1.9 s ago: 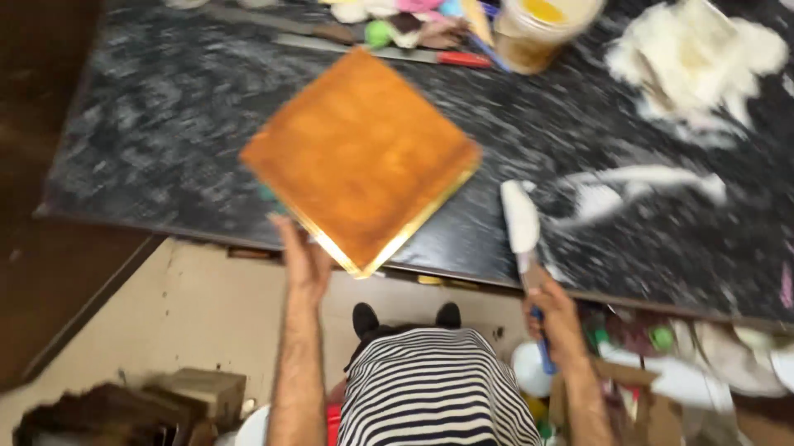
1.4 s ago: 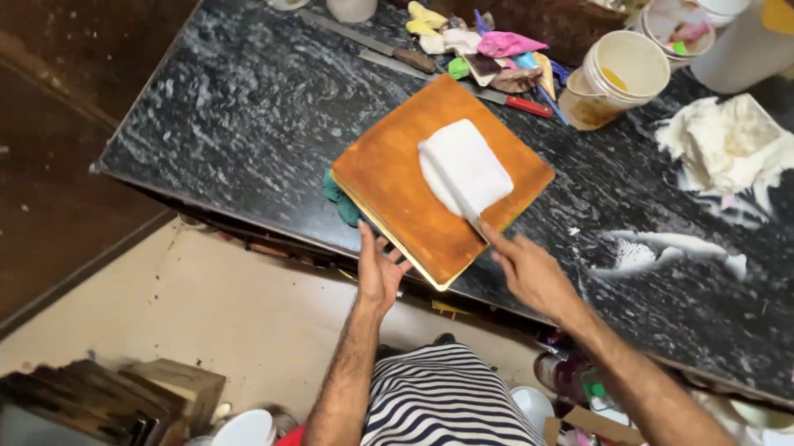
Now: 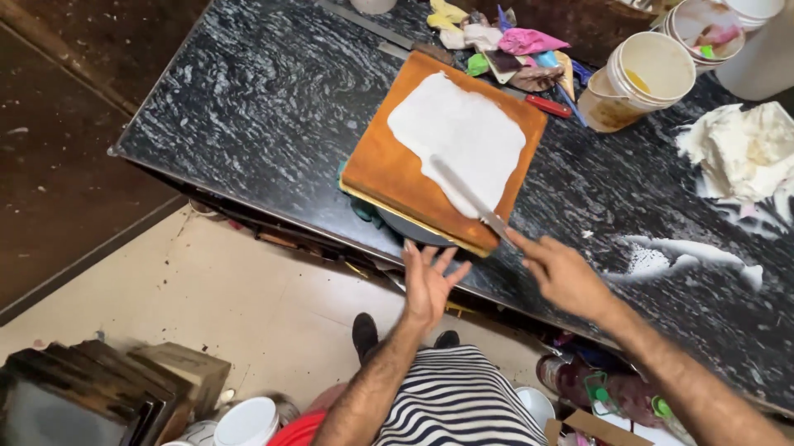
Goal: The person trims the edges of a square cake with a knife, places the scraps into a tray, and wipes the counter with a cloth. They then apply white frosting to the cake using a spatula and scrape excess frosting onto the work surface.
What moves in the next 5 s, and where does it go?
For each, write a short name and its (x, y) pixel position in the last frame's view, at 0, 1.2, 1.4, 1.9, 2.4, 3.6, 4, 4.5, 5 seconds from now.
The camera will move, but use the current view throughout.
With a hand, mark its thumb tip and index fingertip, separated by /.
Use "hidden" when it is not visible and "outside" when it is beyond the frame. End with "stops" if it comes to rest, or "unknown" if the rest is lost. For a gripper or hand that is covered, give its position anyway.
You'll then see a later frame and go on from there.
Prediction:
square cake on gold board: (444, 151) (416, 159) (409, 163) (418, 173) (429, 159) (432, 169) (422, 165) (422, 168) (417, 171)
blue-handled icing spatula: (486, 214) (445, 228) (524, 199) (466, 272) (460, 206) (490, 190) (545, 200) (469, 286) (555, 180)
left hand: (404, 247)/(411, 228) (366, 229)/(363, 212) (325, 262)/(364, 236) (323, 222)/(358, 198) (356, 218)/(382, 199) (346, 218)/(364, 199) (328, 260)/(373, 228) (320, 220)/(355, 200) (336, 220)/(358, 200)
right hand: (533, 259)/(514, 223) (488, 263)/(468, 234) (549, 243)/(531, 212) (510, 315)/(501, 281) (507, 243)/(491, 218) (524, 234)/(516, 206) (557, 256)/(540, 227) (497, 339)/(498, 305) (564, 236)/(564, 210)

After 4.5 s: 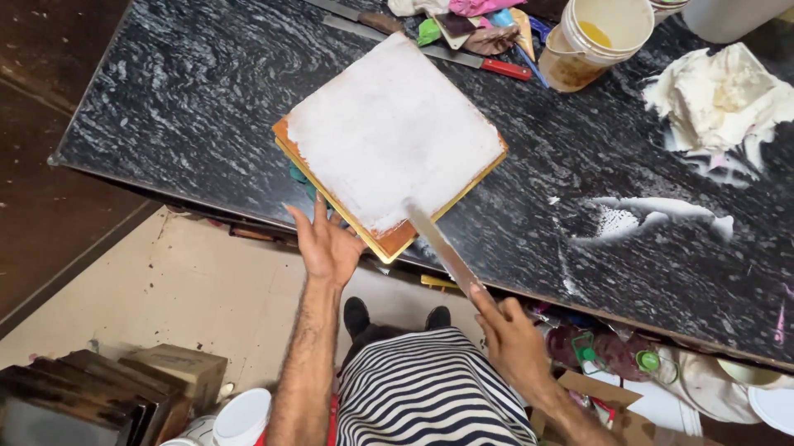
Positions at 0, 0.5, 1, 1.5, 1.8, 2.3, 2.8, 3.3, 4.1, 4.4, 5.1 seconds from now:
blue-handled icing spatula: (452, 263) (531, 146) (487, 228) (484, 193) (504, 233) (425, 233) (535, 137) (414, 192) (413, 192) (488, 192) (418, 219)
left hand: (285, 210)/(326, 185) (302, 208)/(328, 185) (336, 233)/(353, 211) (292, 217)/(325, 193) (309, 212)/(329, 193) (316, 215)/(348, 201) (328, 238)/(370, 216) (315, 226)/(351, 204) (300, 228)/(352, 206) (317, 240)/(370, 221) (321, 227)/(359, 205)
right hand: (483, 314)/(481, 281) (543, 204)/(542, 177) (526, 271)/(506, 240) (488, 251)/(492, 219) (527, 290)/(520, 262) (468, 278)/(452, 248) (555, 204)/(556, 172) (450, 236)/(440, 206) (451, 232)/(441, 205) (515, 242)/(497, 211) (465, 254)/(445, 226)

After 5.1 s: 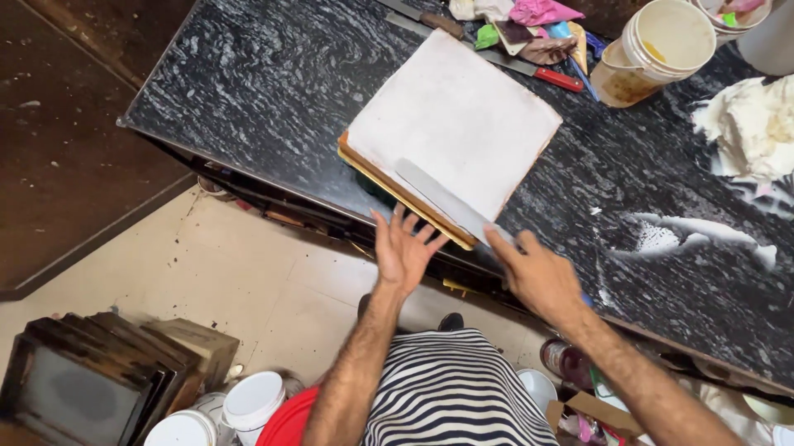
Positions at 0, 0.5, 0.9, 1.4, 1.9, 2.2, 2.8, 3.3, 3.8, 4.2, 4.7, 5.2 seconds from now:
blue-handled icing spatula: (464, 217) (524, 171) (453, 228) (472, 149) (546, 66) (426, 151) (458, 177) (528, 190) (552, 178) (571, 229) (587, 275) (515, 179)
left hand: (371, 214)/(404, 199) (329, 209)/(376, 185) (351, 198)/(380, 177) (368, 199)/(386, 183) (369, 197)/(393, 186) (374, 196)/(394, 186) (369, 195)/(384, 177) (375, 203)/(386, 185) (338, 228)/(391, 201) (359, 236)/(415, 213) (472, 337)/(456, 345) (437, 269)/(420, 233)
right hand: (508, 256)/(491, 226) (542, 225)/(542, 197) (494, 277)/(474, 243) (510, 193)/(496, 164) (563, 126)/(559, 97) (470, 200)/(450, 168) (501, 223)/(483, 195) (556, 240)/(551, 215) (575, 235)/(574, 208) (502, 280)/(492, 252) (584, 312)/(597, 293) (576, 234)/(557, 208)

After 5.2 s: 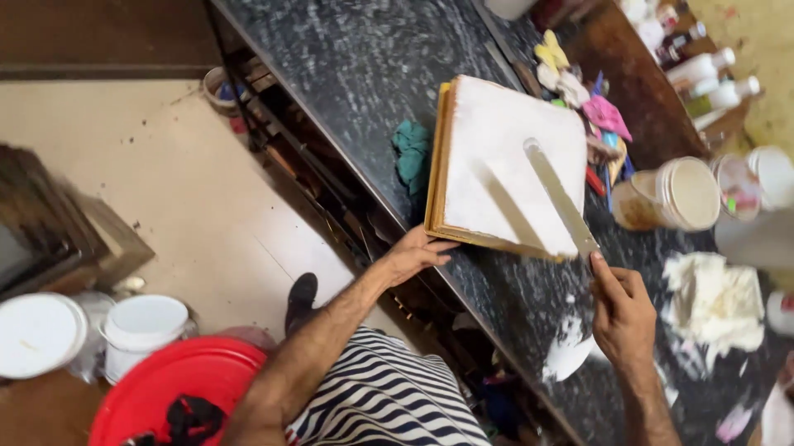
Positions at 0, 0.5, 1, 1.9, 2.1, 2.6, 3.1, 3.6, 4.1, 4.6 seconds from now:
square cake on gold board: (509, 168) (508, 161) (505, 173) (511, 162) (507, 162) (502, 163) (502, 164) (488, 168) (511, 167) (505, 165)
blue-handled icing spatula: (572, 218) (512, 238) (594, 333) (525, 249) (535, 315) (539, 318) (488, 213) (569, 304) (509, 224) (550, 327)
left hand: (444, 263)/(443, 225) (412, 212)/(414, 161) (400, 173)/(401, 150) (382, 147)/(423, 142) (378, 134)/(417, 134) (364, 165)/(400, 157) (357, 166)/(401, 155) (338, 135)/(374, 133) (374, 158)/(419, 152) (377, 147)/(397, 150)
right hand: (597, 288)/(597, 258) (579, 286)/(544, 260) (559, 368)/(568, 352) (586, 293)/(557, 268) (590, 355)/(569, 328) (532, 359)/(545, 340) (541, 270)/(515, 238) (571, 365)/(563, 340) (558, 279)/(536, 247) (607, 385)/(598, 355)

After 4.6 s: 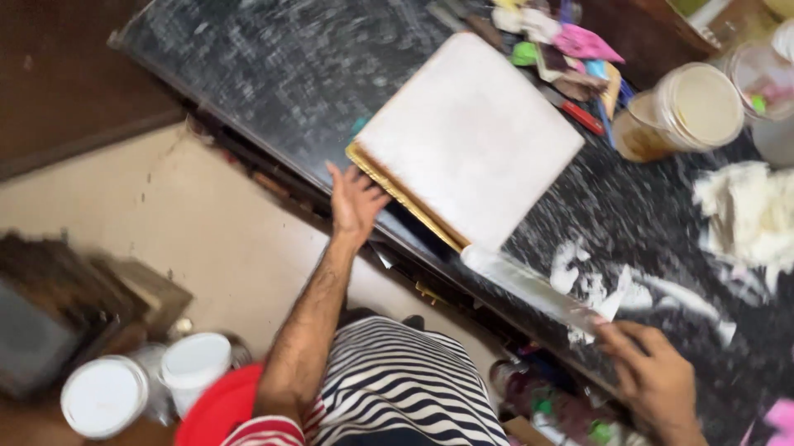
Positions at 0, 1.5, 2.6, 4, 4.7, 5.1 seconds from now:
square cake on gold board: (466, 144) (498, 154) (502, 149) stops
blue-handled icing spatula: (551, 301) (572, 308) (713, 404) (692, 364) outside (615, 361)
green cloth: (360, 125) hidden (523, 256) (564, 230) (537, 237) (531, 243)
left hand: (331, 166)/(359, 159) (439, 213)/(422, 174) (534, 260)/(530, 238) (576, 244)/(570, 229) (542, 244)/(541, 232) (537, 245)/(536, 232)
right hand: (623, 348)/(605, 321) (579, 360)/(592, 343) (694, 443)/(706, 441) (668, 417)/(690, 402) outside (603, 402)/(602, 403)

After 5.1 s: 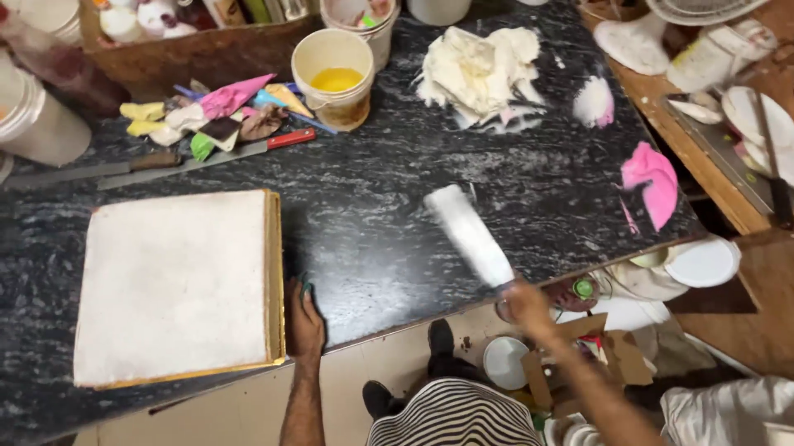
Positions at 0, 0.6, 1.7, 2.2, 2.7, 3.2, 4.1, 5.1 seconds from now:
blue-handled icing spatula: (485, 258) (435, 302) (506, 268) (568, 181) (499, 235) (391, 325) (403, 378) hidden
green cloth: (306, 289) (299, 279) (364, 326) (375, 339) (402, 322) (367, 306) (320, 328) (445, 207)
left hand: (307, 290)/(300, 279) (302, 288)/(294, 277) (371, 315)/(346, 308) (371, 333)/(355, 313) (394, 313)/(397, 306) (378, 299)/(374, 286) (309, 313)/(326, 318) (447, 207)/(440, 175)
right hand: (505, 297)/(507, 296) (488, 321)/(476, 304) (544, 303)/(537, 305) (579, 224)/(583, 204) (520, 279)/(518, 260) (437, 369)/(441, 371) (457, 417)/(460, 408) unknown

